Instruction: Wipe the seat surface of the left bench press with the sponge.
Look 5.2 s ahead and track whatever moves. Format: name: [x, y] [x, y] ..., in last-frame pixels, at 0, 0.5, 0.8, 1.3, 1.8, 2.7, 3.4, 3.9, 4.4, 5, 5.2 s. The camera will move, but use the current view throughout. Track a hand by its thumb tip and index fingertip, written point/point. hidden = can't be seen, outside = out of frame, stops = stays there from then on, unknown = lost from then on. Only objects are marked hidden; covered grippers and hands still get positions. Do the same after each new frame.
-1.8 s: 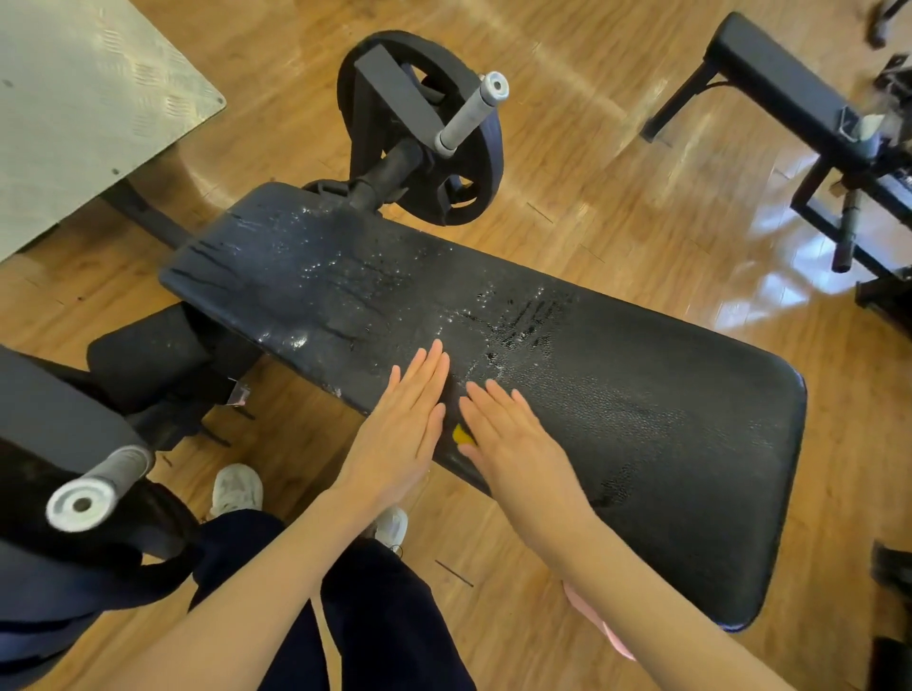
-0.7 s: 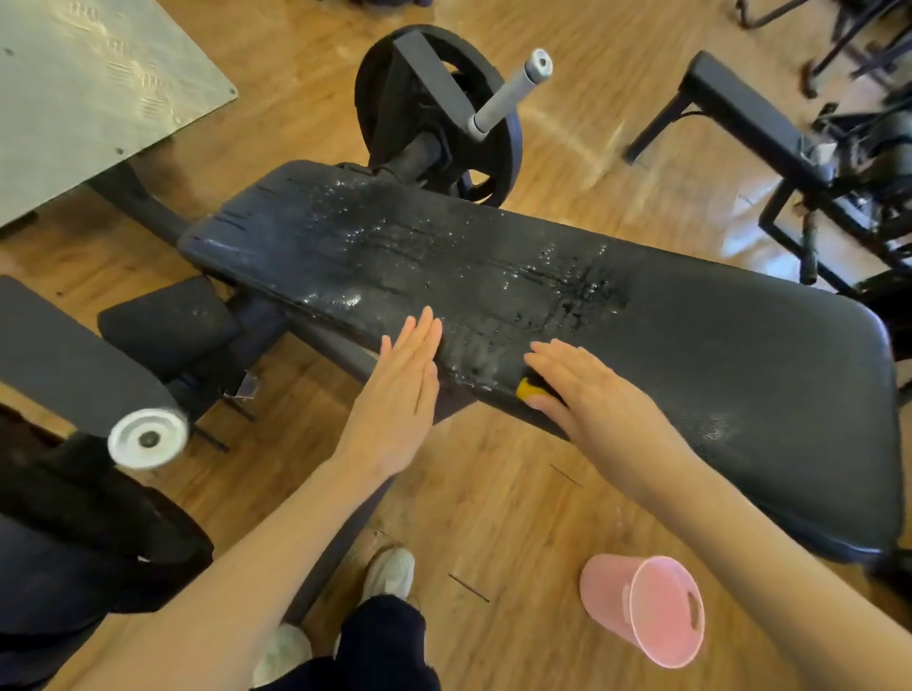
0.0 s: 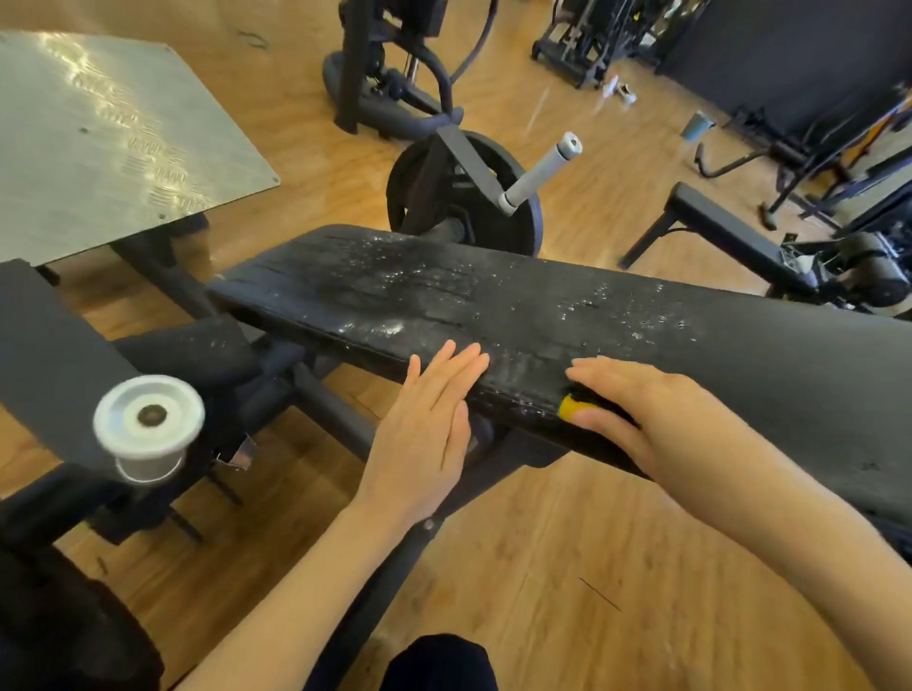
yellow and black sponge: [584, 403] [532, 398] [539, 414] [525, 415] [487, 390] [499, 415] [529, 394] [470, 375] [576, 405] [488, 347] [484, 339]
left hand: [457, 393]/[479, 353] [450, 390]/[481, 357] [434, 381]/[467, 347] [425, 383]/[456, 345] [413, 375]/[436, 332] [407, 380]/[433, 340] [402, 378]/[430, 337] [404, 374]/[432, 338] [423, 360]/[440, 328] [452, 358]/[456, 329] [448, 357]/[455, 330]
right hand: [565, 404]/[549, 365] [523, 404]/[525, 370] [538, 418]/[540, 379] [543, 433]/[516, 395] [497, 410]/[477, 374] [503, 421]/[498, 379] [485, 395]/[513, 372] [444, 375]/[465, 357] [546, 383]/[548, 381] [490, 353]/[491, 328] [484, 332]/[490, 316]

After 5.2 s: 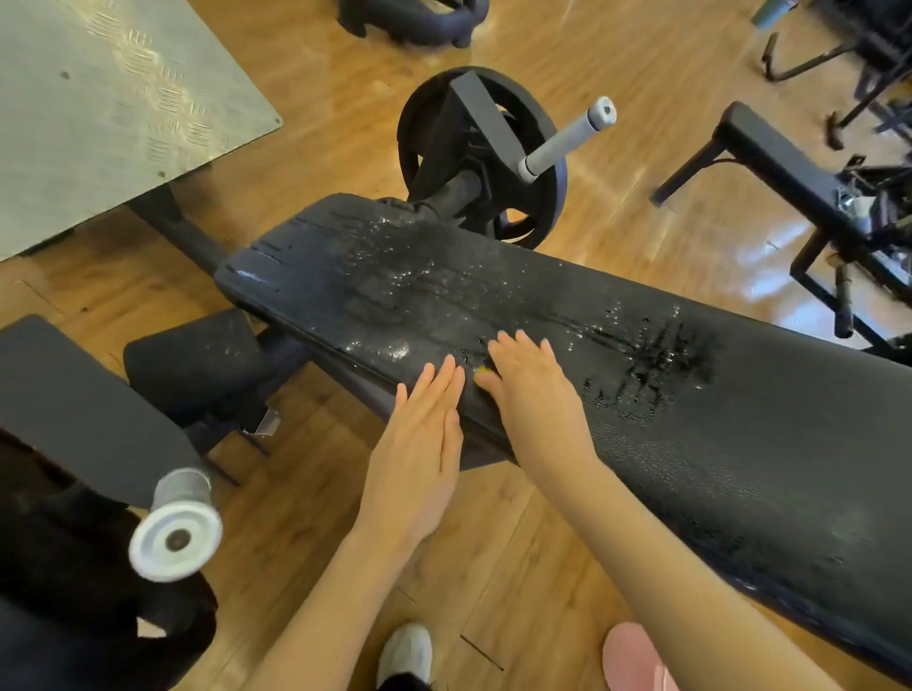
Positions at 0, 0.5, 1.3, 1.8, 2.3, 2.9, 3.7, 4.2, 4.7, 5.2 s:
yellow and black sponge: [487, 370] [492, 397] [536, 385] [506, 387] [503, 396] [556, 399] [610, 387] [631, 394] [625, 356] [725, 384]
left hand: [449, 403]/[459, 362] [452, 405]/[455, 366] [491, 385]/[481, 346] [487, 389]/[479, 348] [493, 391]/[478, 346] [503, 382]/[480, 332] [532, 365]/[522, 324] [529, 367]/[517, 329] [526, 367]/[514, 332] [521, 370]/[511, 331]
right hand: [488, 368]/[495, 342] [489, 414]/[503, 370] [542, 406]/[553, 364] [509, 396]/[520, 355] [512, 397]/[511, 365] [559, 430]/[566, 373] [600, 409]/[599, 358] [629, 411]/[634, 357] [634, 380]/[643, 337] [720, 407]/[726, 358]

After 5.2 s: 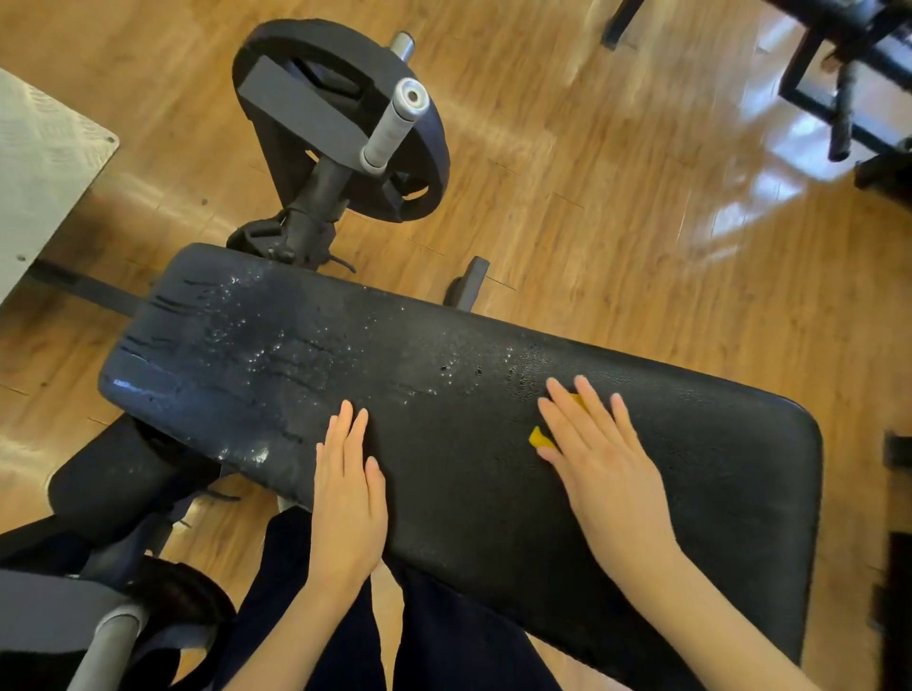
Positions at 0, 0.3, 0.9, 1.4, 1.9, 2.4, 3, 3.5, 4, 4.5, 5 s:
yellow and black sponge: [553, 430] [542, 412] [441, 381] [464, 401] [391, 401] [471, 409] [437, 362] [546, 386] [497, 332] [536, 322] [473, 307]
left hand: [364, 458]/[356, 411] [366, 458]/[358, 411] [389, 424]/[376, 386] [395, 424]/[381, 385] [388, 426]/[369, 386] [387, 424]/[368, 382] [427, 395]/[404, 355] [431, 396]/[408, 357] [434, 396]/[411, 355] stops
right hand: [549, 453]/[554, 402] [534, 433]/[536, 380] [447, 399]/[445, 355] [464, 416]/[457, 375] [386, 403]/[373, 366] [472, 431]/[456, 388] [439, 370]/[422, 327] [541, 395]/[532, 355] [485, 339]/[482, 305] [509, 315]/[519, 334] [447, 302]/[451, 316]

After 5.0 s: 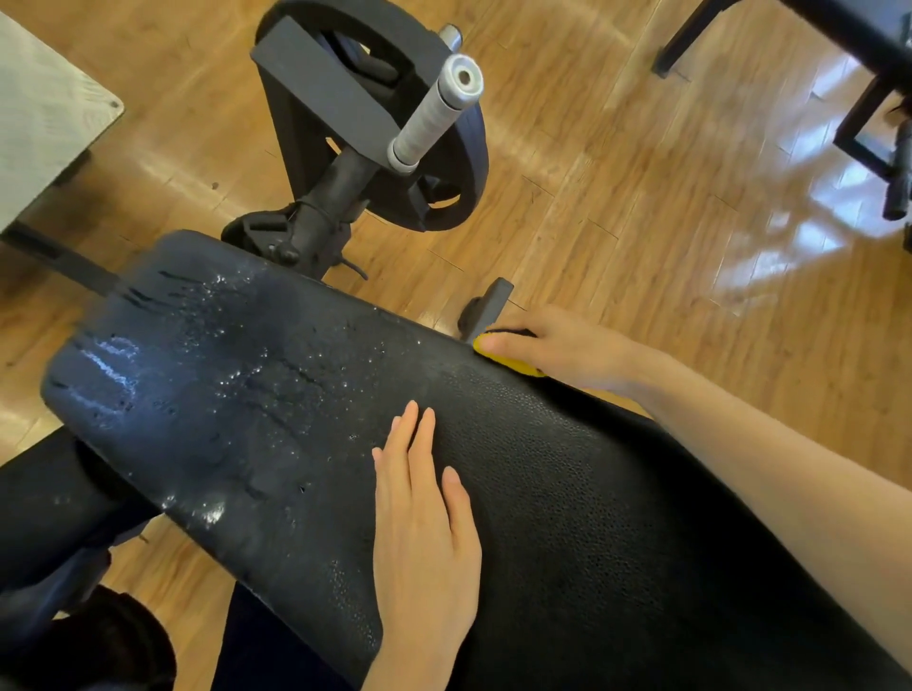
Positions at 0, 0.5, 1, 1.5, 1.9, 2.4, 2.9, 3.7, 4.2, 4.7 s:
yellow and black sponge: [509, 350] [464, 334] [440, 401] [414, 317] [392, 358] [389, 368] [360, 368] [385, 435] [351, 402] [313, 415]
left hand: [448, 475]/[428, 403] [434, 461]/[418, 400] [388, 456]/[362, 395] [392, 459]/[369, 398] [390, 456]/[363, 399] [333, 453]/[308, 400] [325, 453]/[289, 399] [327, 455]/[301, 405] [327, 457]/[301, 408] [316, 468]/[284, 424]
right hand: [477, 341]/[478, 358] [440, 338]/[453, 339] [442, 413]/[457, 370] [403, 332]/[430, 315] [387, 372]/[408, 335] [385, 377]/[397, 338] [362, 393]/[366, 348] [387, 448]/[382, 403] [356, 407]/[357, 372] [335, 430]/[321, 396]

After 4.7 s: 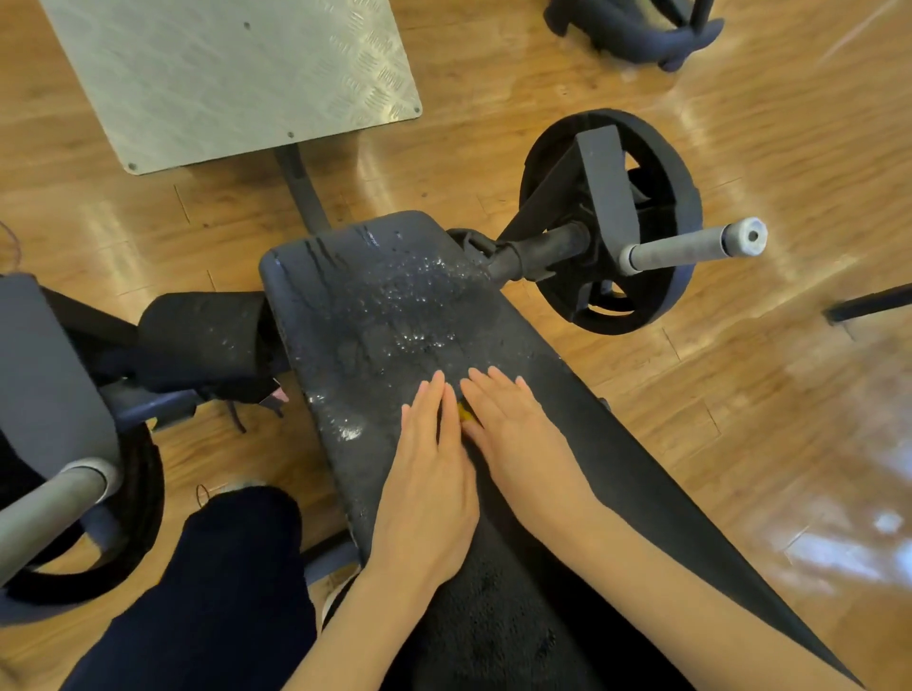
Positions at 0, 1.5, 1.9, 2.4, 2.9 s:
yellow and black sponge: [466, 410] [425, 453] [406, 478] [372, 396] [379, 468]
left hand: [457, 454]/[441, 402] [358, 468]/[335, 413] [361, 465]/[332, 411] [353, 464]/[321, 413] [334, 483]/[293, 434]
right hand: [480, 434]/[477, 399] [424, 465]/[425, 431] [406, 492]/[405, 461] [377, 399]/[380, 372] [379, 475]/[381, 439]

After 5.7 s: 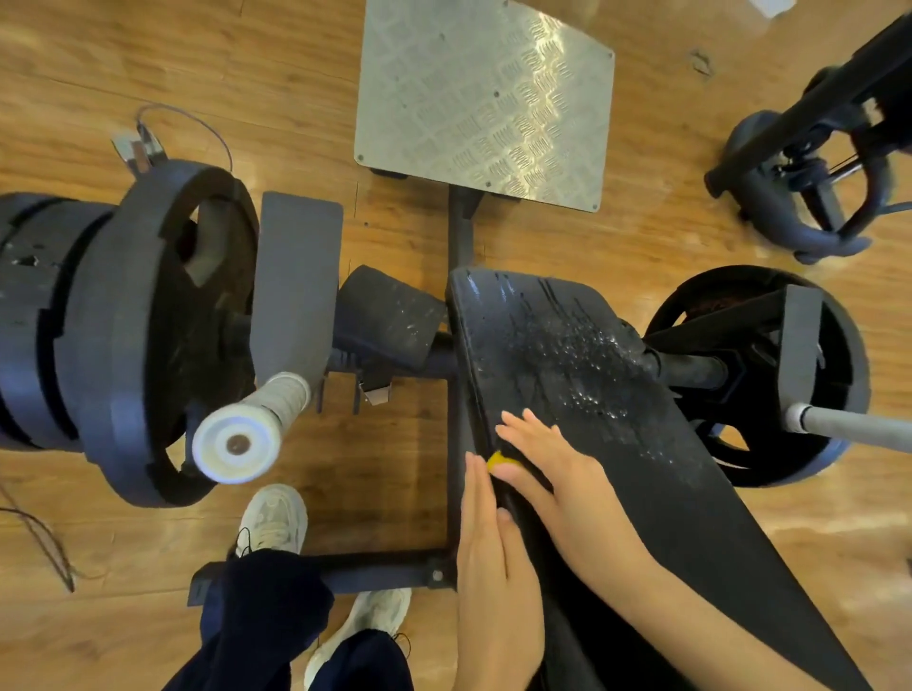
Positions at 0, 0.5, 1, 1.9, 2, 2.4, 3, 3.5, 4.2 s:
yellow and black sponge: hidden hidden [543, 441] [578, 410] [583, 464] [593, 456] [584, 439] [625, 424] [617, 457]

